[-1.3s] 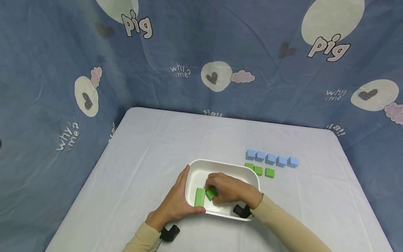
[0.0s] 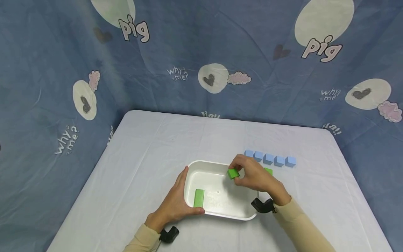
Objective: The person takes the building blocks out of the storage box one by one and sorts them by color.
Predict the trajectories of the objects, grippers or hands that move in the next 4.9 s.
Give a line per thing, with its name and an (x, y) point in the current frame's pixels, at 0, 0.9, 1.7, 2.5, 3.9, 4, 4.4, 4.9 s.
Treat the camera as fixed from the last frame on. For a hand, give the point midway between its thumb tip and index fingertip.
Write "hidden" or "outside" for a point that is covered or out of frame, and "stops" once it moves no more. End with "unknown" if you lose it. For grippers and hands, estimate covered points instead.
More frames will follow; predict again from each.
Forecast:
small green cube block: (234, 173) (268, 166) (282, 170) (279, 173) hidden hidden hidden (277, 174)
right hand: (227, 175) (259, 167) (274, 169) (272, 173) (245, 156) (240, 156) (228, 155) (210, 163)

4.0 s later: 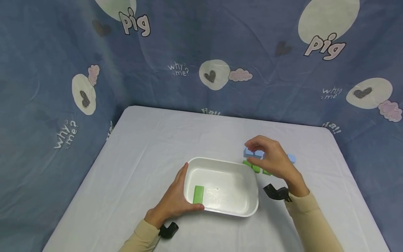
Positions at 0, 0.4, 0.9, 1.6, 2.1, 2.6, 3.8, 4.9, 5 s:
long green rectangular block: (198, 195) (198, 195) (198, 195) (198, 195) (198, 195) (199, 195) (202, 194) (228, 171) (232, 169)
right hand: (241, 153) (229, 153) (211, 160) (193, 176) (193, 187) (192, 193) (199, 194) (221, 172) (225, 171)

